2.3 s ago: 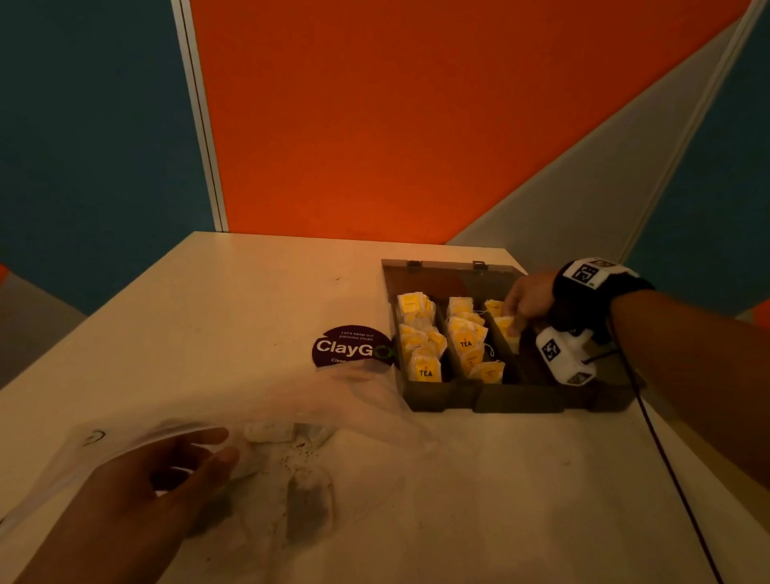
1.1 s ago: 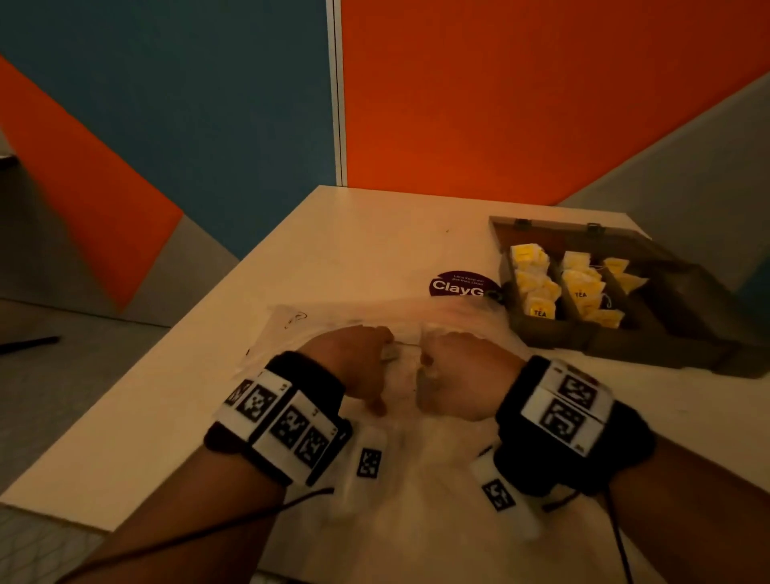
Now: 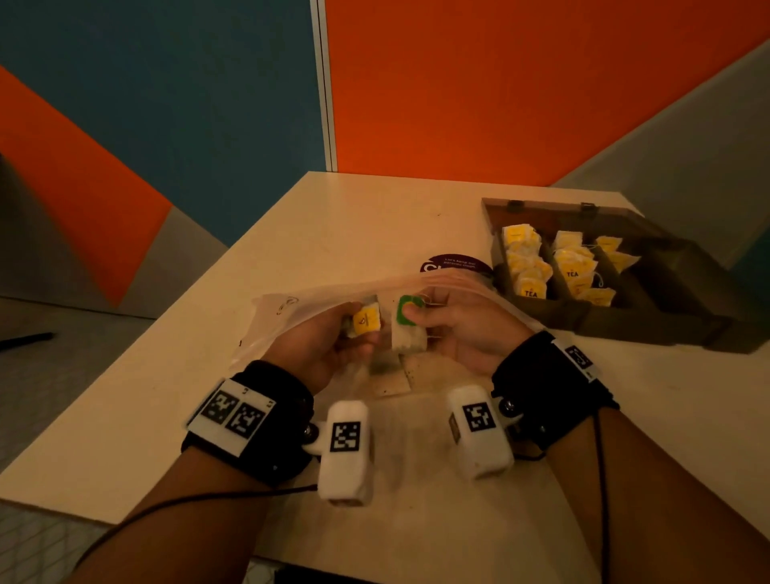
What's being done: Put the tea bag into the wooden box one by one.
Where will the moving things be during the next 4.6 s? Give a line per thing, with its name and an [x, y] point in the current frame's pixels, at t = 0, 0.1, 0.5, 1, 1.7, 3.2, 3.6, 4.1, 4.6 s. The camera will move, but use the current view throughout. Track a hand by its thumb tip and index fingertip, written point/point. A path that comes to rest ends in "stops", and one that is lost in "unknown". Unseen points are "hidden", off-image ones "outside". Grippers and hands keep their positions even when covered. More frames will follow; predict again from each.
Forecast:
clear plastic zip bag: [379, 349] [380, 344] stops
green-tag tea bag: [409, 323] [410, 325] [406, 317] [408, 316] [421, 312] [429, 300] [398, 317] [404, 316] [450, 327]
yellow-tag tea bag: [365, 320] [371, 317] [379, 320] [383, 316] [397, 321] [393, 313] hidden hidden hidden
left hand: [363, 305]/[374, 311] [367, 304]/[382, 304] [370, 300]/[385, 296] [377, 302]/[390, 300] [377, 302]/[380, 306] [393, 321]/[389, 300] [379, 302]/[373, 294] [394, 315]/[383, 294] [418, 308]/[410, 295]
right hand: [402, 314]/[392, 305] [399, 314]/[386, 307] [399, 315]/[395, 309] [397, 310]/[396, 311] [412, 310]/[404, 293] [413, 297]/[410, 281] [403, 312]/[400, 307] [403, 314]/[404, 289] [440, 317]/[445, 317]

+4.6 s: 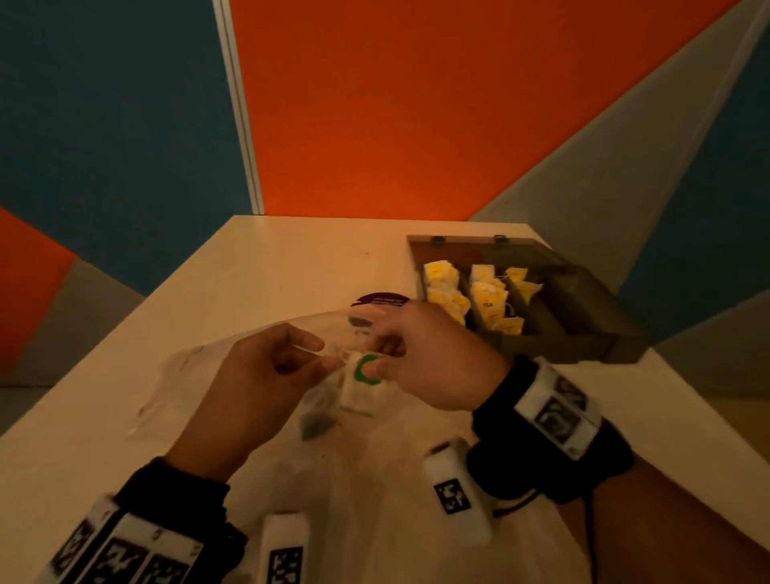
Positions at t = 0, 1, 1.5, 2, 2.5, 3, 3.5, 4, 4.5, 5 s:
clear plastic zip bag: [301, 397] [308, 373] [309, 379] [308, 384] [312, 390] [317, 374] [309, 381] [305, 372] [307, 398] [309, 397]
green-tag tea bag: [362, 380] [525, 287] [533, 302] stops
yellow-tag tea bag: hidden hidden hidden hidden hidden hidden [289, 365] [296, 392] [287, 380] [290, 374]
yellow-tag tea bag: hidden hidden hidden hidden hidden hidden [340, 365] [348, 376] [332, 388] [327, 353]
left hand: [335, 360]/[326, 347] [304, 353]/[321, 291] [290, 352]/[305, 298] [275, 385]/[277, 351] [299, 394]/[291, 376] [314, 357]/[308, 352] [275, 354]/[284, 354] [294, 353]/[291, 371] [296, 378]/[293, 385] [294, 361]/[296, 367]
right hand: [357, 368]/[364, 366] [526, 287]/[523, 281] [482, 250]/[483, 252] [316, 368]/[312, 360] [339, 365]/[345, 365] [341, 366]/[338, 355] [334, 352]/[331, 355] [347, 329]/[334, 346] [317, 410]/[331, 382] [326, 355]/[329, 360]

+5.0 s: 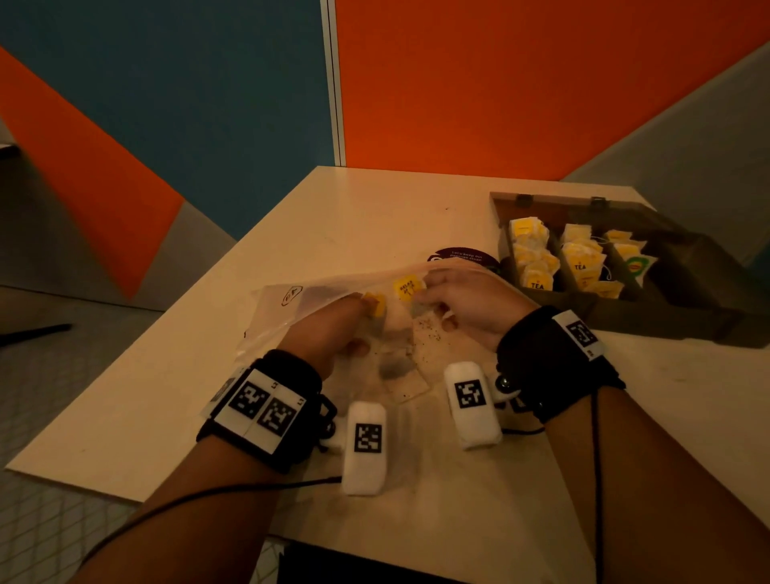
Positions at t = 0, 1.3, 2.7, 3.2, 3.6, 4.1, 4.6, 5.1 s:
clear plastic zip bag: [385, 337] [375, 332] [357, 326] stops
yellow-tag tea bag: [374, 309] [368, 317] [382, 309] [331, 303] [326, 297] [351, 304] [376, 304] [377, 312]
yellow-tag tea bag: [410, 293] hidden [400, 317] hidden hidden hidden hidden hidden
yellow-tag tea bag: [401, 372] hidden hidden hidden [368, 308] [393, 290] [404, 289] hidden
left hand: [379, 297]/[380, 303] [362, 303]/[375, 312] [394, 307]/[388, 317] [326, 292]/[336, 292] [316, 288]/[327, 289] [351, 296]/[359, 298] [371, 290]/[382, 288] [372, 298]/[376, 303]
right hand: [409, 295]/[412, 299] [402, 412]/[378, 362] [399, 301]/[389, 316] [350, 338]/[342, 323] [351, 316]/[356, 315] [395, 302]/[390, 285] [404, 297]/[402, 288] [388, 289]/[378, 294]

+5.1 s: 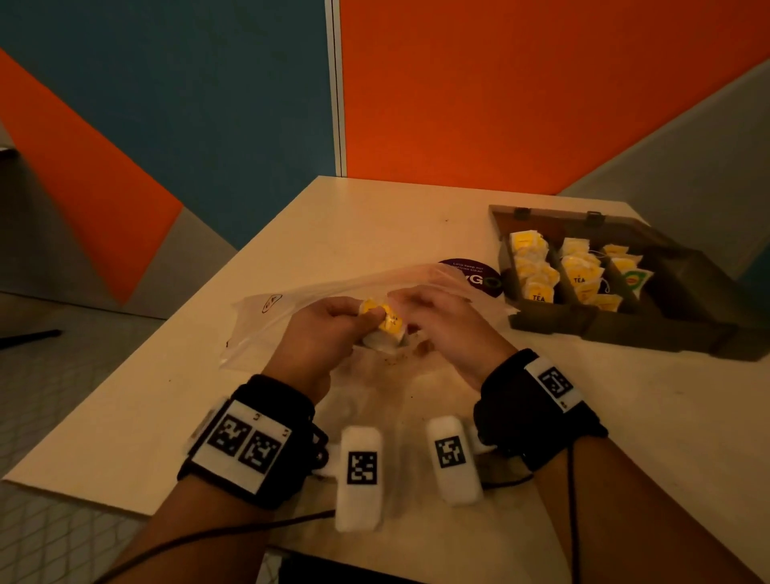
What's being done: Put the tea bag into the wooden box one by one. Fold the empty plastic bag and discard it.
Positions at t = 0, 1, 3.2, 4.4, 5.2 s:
clear plastic zip bag: [367, 331] [367, 331] [370, 314] [499, 282] [550, 377]
yellow-tag tea bag: [383, 323] [388, 329] [654, 295] stops
left hand: [379, 309]/[383, 314] [381, 306]/[381, 315] [364, 340]/[358, 343] [617, 164]/[605, 96] [584, 265]/[564, 268]
right hand: [395, 300]/[385, 304] [386, 334]/[397, 319] [636, 274]/[647, 264] [572, 238]/[559, 232] [730, 298]/[709, 302]

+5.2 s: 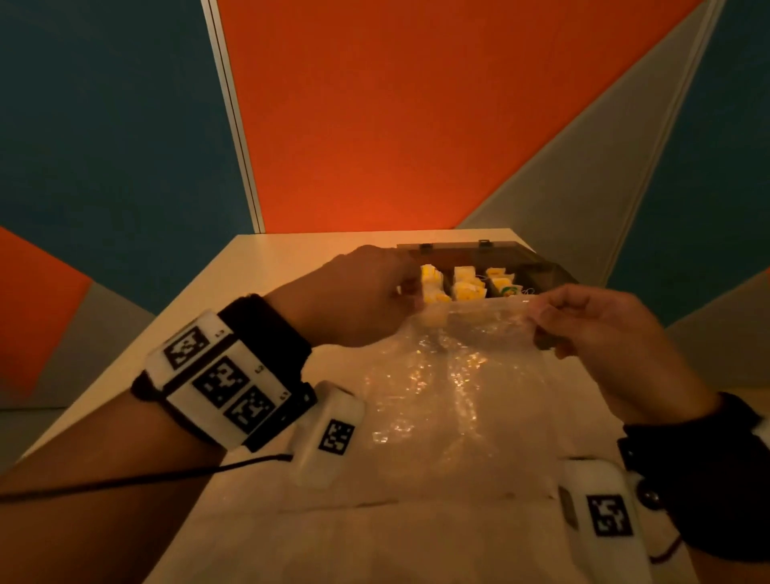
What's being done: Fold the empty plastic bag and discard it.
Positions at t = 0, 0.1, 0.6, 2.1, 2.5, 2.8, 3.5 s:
clear plastic zip bag: [421, 391] [427, 387] [480, 399] [397, 405] [389, 459] [386, 440] [395, 419]
left hand: [428, 298]/[419, 301] [393, 302]/[385, 303] [269, 313]/[274, 319] [332, 389]/[352, 362] [301, 396]/[328, 393] [324, 373]/[339, 372] [377, 441]/[364, 393]
right hand: [534, 307]/[519, 312] [553, 309]/[539, 315] [623, 321]/[615, 331] [422, 367]/[414, 350] [476, 321]/[431, 324] [413, 476]/[407, 387] [420, 405]/[417, 392]

